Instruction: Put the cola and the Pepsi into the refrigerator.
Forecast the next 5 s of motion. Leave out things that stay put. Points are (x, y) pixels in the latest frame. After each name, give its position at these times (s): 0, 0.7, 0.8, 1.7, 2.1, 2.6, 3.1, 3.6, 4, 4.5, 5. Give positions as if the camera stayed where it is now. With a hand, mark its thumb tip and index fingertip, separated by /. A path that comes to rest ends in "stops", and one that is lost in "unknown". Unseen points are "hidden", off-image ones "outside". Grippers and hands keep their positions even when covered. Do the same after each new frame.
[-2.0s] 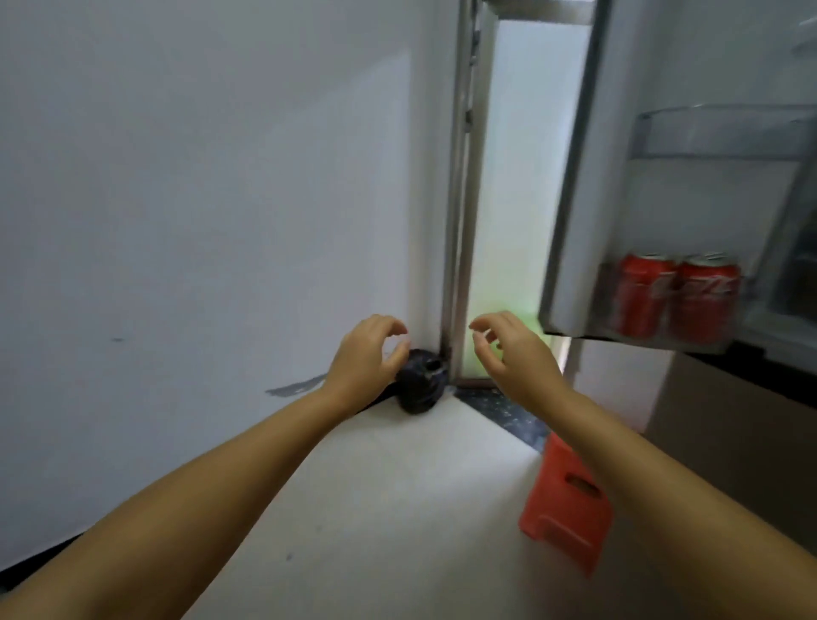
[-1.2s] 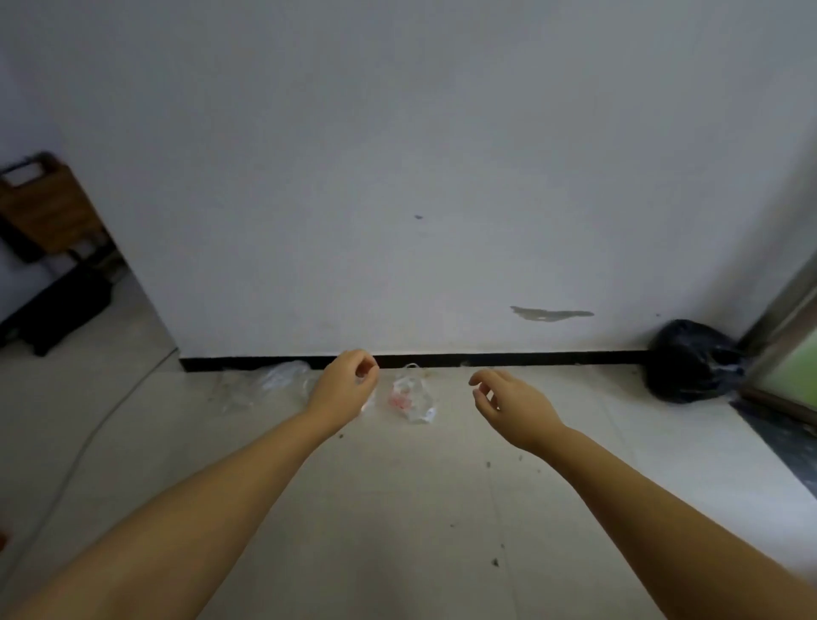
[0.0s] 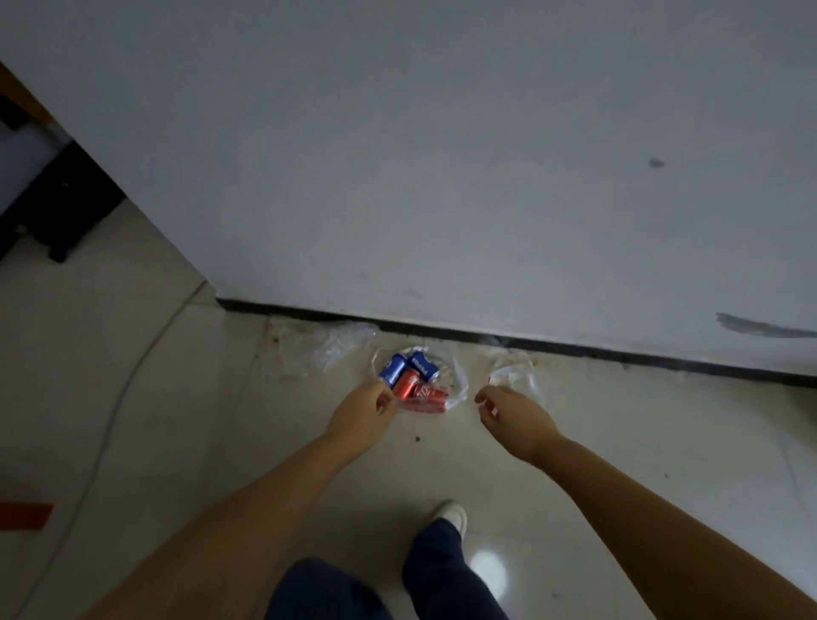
red cola can: (406, 384) (411, 379) (412, 378) (415, 382) (391, 369) (426, 321) (592, 304) hidden hidden hidden hidden
red cola can: (430, 396) (430, 396) (426, 391) (441, 385) (440, 376) (518, 338) (722, 393) hidden hidden hidden hidden
left hand: (393, 400)/(390, 403) (411, 380)/(407, 374) (412, 379)/(408, 370) (426, 388)/(408, 374) (406, 370)/(383, 354) (445, 331)/(420, 301) (620, 333)/(607, 265) unknown
right hand: (480, 402)/(474, 397) (433, 380)/(434, 381) (430, 388)/(435, 382) (430, 392)/(444, 380) (428, 375)/(448, 363) (499, 330)/(532, 319) (688, 367)/(768, 368) unknown

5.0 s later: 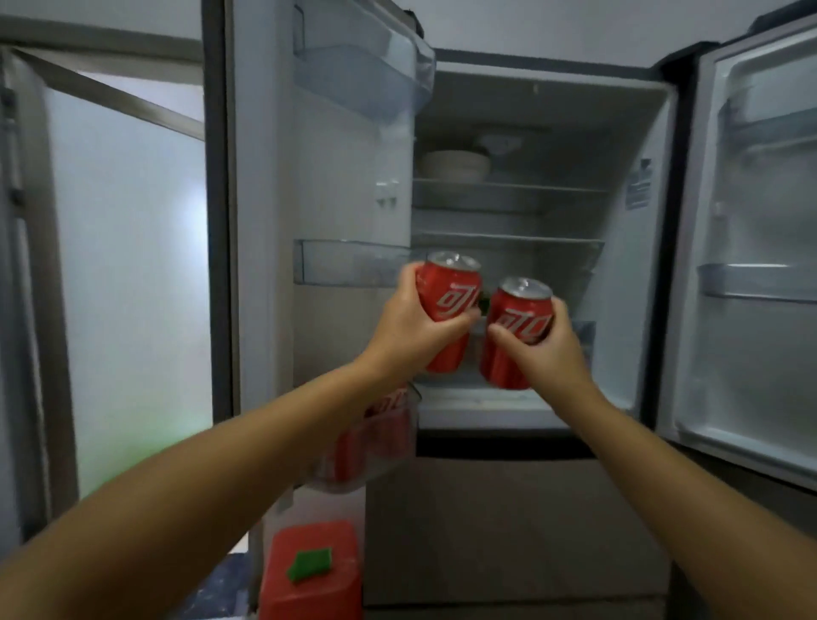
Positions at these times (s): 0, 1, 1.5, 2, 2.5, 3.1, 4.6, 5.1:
red cola can: (447, 311) (346, 227) stops
red cola can: (516, 332) (396, 230) (410, 233) (403, 228) stops
left hand: (478, 314)/(442, 273) (383, 214)/(336, 189) (376, 221)/(327, 166) (278, 215)/(236, 154) unknown
right hand: (488, 331)/(521, 297) (381, 210)/(396, 189) (405, 218)/(422, 191) (352, 209)/(352, 159) unknown

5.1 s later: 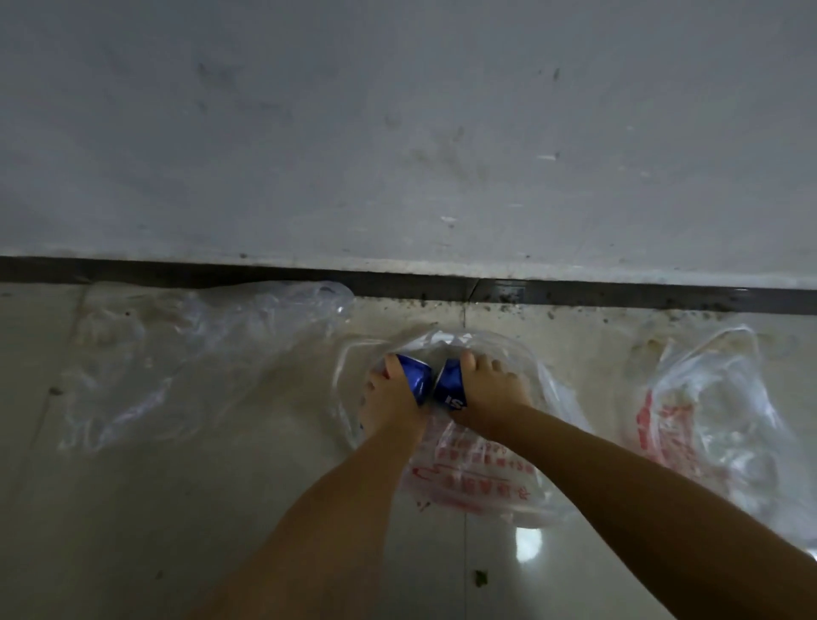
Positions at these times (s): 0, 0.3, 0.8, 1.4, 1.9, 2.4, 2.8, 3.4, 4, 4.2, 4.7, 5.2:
blue Pepsi can: (410, 381) (422, 436) hidden hidden hidden hidden hidden hidden hidden hidden hidden hidden
blue Pepsi can: (456, 385) (508, 432) hidden hidden hidden hidden hidden hidden hidden hidden hidden hidden
left hand: (429, 399)/(387, 353) (455, 458)/(411, 393) unknown
right hand: (449, 405)/(464, 357) (478, 459)/(520, 415) unknown

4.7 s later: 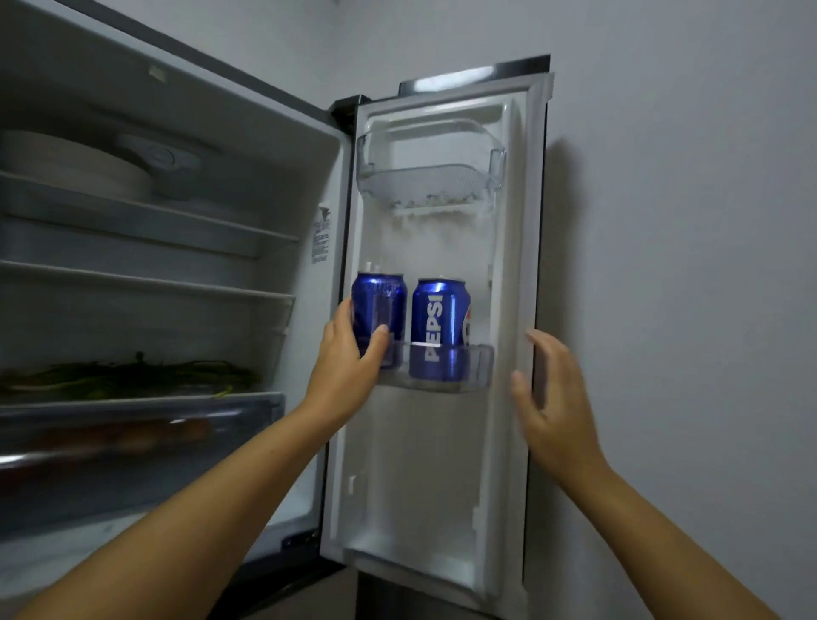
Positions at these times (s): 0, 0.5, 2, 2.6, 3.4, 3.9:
right refrigerator door: (440, 339) (441, 331) (291, 349) (313, 338) (300, 324) (292, 314)
left hand: (388, 326)/(367, 294) (381, 386)/(347, 341) outside outside (76, 491)/(61, 426) (115, 464)/(102, 412)
right hand: (513, 368)/(527, 330) (488, 453)/(530, 437) (183, 612)/(171, 529) (201, 596)/(166, 529) (132, 534)/(155, 464) (124, 506)/(151, 450)

